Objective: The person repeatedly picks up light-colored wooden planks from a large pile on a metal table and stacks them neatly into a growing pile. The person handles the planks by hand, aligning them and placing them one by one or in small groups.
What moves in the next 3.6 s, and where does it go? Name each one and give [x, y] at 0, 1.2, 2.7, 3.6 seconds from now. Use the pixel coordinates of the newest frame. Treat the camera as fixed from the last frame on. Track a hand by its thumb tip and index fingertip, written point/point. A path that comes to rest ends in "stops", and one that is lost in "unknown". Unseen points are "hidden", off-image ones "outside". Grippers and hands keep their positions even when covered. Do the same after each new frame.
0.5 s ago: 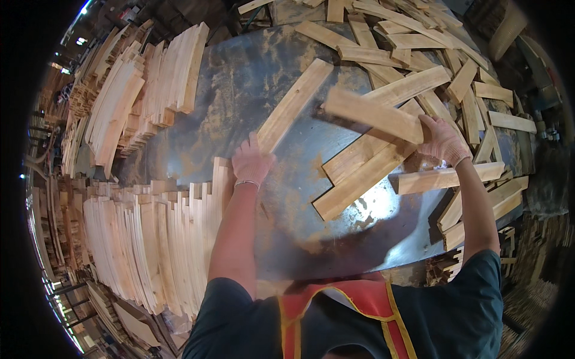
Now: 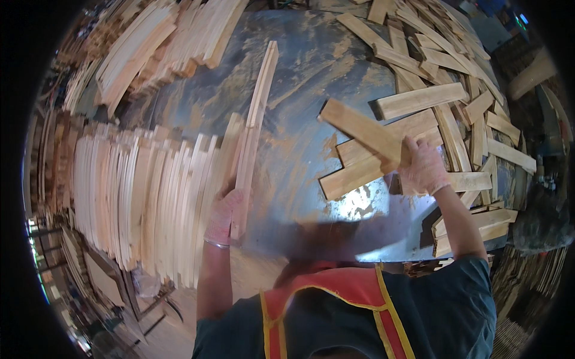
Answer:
tan wooden plank: [367, 134] [233, 208] hidden hidden
bundle of wooden planks: [198, 208] [195, 228] [225, 186] [231, 188]
left hand: [239, 191]/[243, 175] [169, 277]/[175, 271] [216, 193]/[207, 166] [233, 241]/[227, 232]
right hand: [402, 169]/[407, 142] [232, 220]/[237, 214] [269, 188]/[271, 153] [252, 239]/[275, 211]

